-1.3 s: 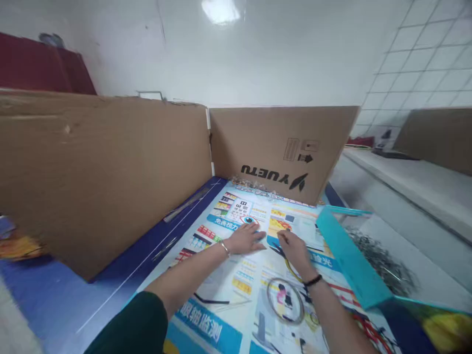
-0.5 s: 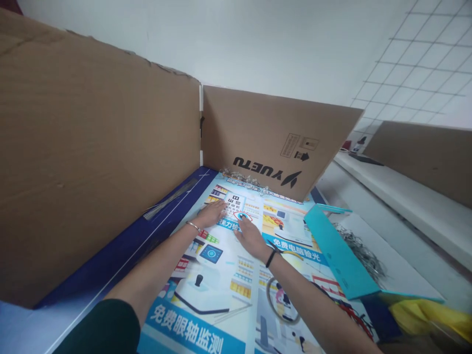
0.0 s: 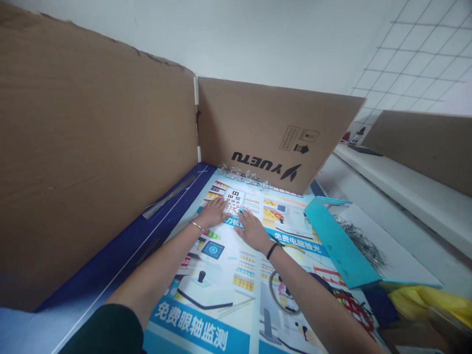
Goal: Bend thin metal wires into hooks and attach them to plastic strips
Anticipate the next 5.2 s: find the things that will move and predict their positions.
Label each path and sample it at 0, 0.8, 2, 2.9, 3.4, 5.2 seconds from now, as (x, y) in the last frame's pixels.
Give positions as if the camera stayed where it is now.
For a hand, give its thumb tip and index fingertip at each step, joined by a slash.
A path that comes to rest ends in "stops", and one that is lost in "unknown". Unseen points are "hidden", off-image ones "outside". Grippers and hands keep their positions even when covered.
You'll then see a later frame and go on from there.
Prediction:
left hand: (229, 214)/(227, 202) (232, 226)/(240, 215) (233, 231)/(237, 229) (209, 199)/(214, 193) (192, 201)/(197, 198) unknown
right hand: (236, 228)/(238, 214) (243, 230)/(240, 216) (252, 234)/(244, 224) (251, 231)/(246, 221) (239, 231)/(241, 217) (309, 286)/(301, 277)

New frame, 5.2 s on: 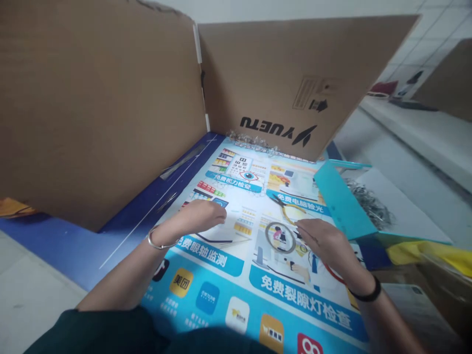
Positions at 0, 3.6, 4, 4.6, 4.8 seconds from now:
small bundle of thin metal wires: hidden (165, 184) (213, 193) (240, 201) (238, 204)

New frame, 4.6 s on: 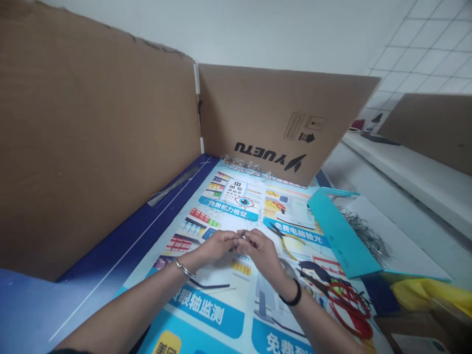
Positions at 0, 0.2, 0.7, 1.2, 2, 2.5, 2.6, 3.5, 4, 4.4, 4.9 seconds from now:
small bundle of thin metal wires: (240, 238) (238, 242) (239, 242) (238, 244) (244, 241) (243, 240) (244, 241) (250, 235) (258, 231) (258, 234) hidden
left hand: (244, 242)/(242, 252) (242, 246)/(240, 254) (237, 239)/(242, 240) (237, 239)/(242, 243) (243, 246)/(242, 256) (241, 244)/(239, 250) (241, 245)/(238, 251) (241, 250)/(240, 253) (237, 236)/(239, 232) (253, 237)/(252, 227) (330, 233)/(329, 224)
right hand: (240, 240)/(240, 249) (240, 240)/(238, 245) (240, 245)/(239, 250) (242, 245)/(237, 245) (241, 244)/(240, 254) (248, 236)/(244, 235) (251, 234)/(247, 233) (264, 226)/(261, 230) (268, 223)/(266, 229) (266, 226)/(263, 232) unknown

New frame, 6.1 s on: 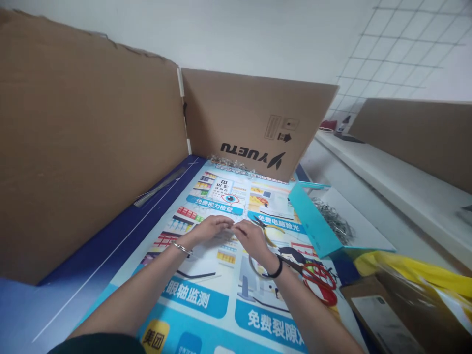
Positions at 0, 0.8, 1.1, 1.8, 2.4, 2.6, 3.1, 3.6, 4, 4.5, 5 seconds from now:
red-handled scissors: (313, 275) (313, 275) (313, 275) (313, 275) (306, 271) (306, 273) (320, 276) (304, 279) (350, 289) (364, 273) (378, 257)
small bundle of thin metal wires: (232, 227) (235, 228) (234, 228) (233, 228) (230, 234) (237, 230) (232, 231) (265, 234) (316, 246) (343, 243) (363, 226)
left hand: (230, 227)/(235, 226) (236, 232)/(235, 239) (237, 233)/(236, 240) (236, 233)/(236, 241) (236, 236)/(235, 243) (239, 235)/(236, 242) (237, 235)/(239, 239) (266, 241)/(262, 248) (323, 251)/(312, 256) (344, 254)/(345, 257) (358, 234)/(356, 231)
right hand: (234, 228)/(232, 232) (237, 229)/(233, 223) (235, 231)/(233, 225) (251, 221)/(247, 220) (322, 285)/(304, 268) (326, 283)/(307, 263) (322, 281)/(313, 264) (301, 279)/(292, 258) (330, 278)/(325, 269) unknown

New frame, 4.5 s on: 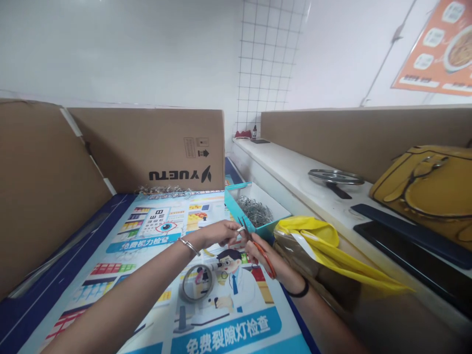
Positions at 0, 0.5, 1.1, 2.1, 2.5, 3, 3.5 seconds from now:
red-handled scissors: (247, 248) (256, 231) (258, 226) (233, 271) stops
small bundle of thin metal wires: (239, 230) (248, 210) (252, 209) (184, 233) (153, 254) (145, 267) (148, 268)
left hand: (239, 239)/(243, 240) (246, 218)/(246, 217) (248, 213)/(252, 213) (186, 236)/(186, 240) (152, 253)/(156, 259) (139, 270)/(142, 276) (142, 272)/(146, 272)

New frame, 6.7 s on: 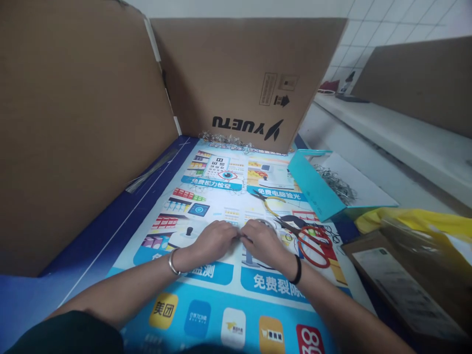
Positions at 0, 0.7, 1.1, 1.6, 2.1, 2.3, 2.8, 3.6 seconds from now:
small bundle of thin metal wires: (240, 235) (229, 239) stops
right hand: (243, 237)/(242, 239) (244, 233)/(245, 240) (248, 227)/(246, 232) (249, 210)/(247, 214) (248, 209)/(245, 213) (248, 208)/(244, 211) (246, 206)/(242, 208) (240, 203)/(242, 204)

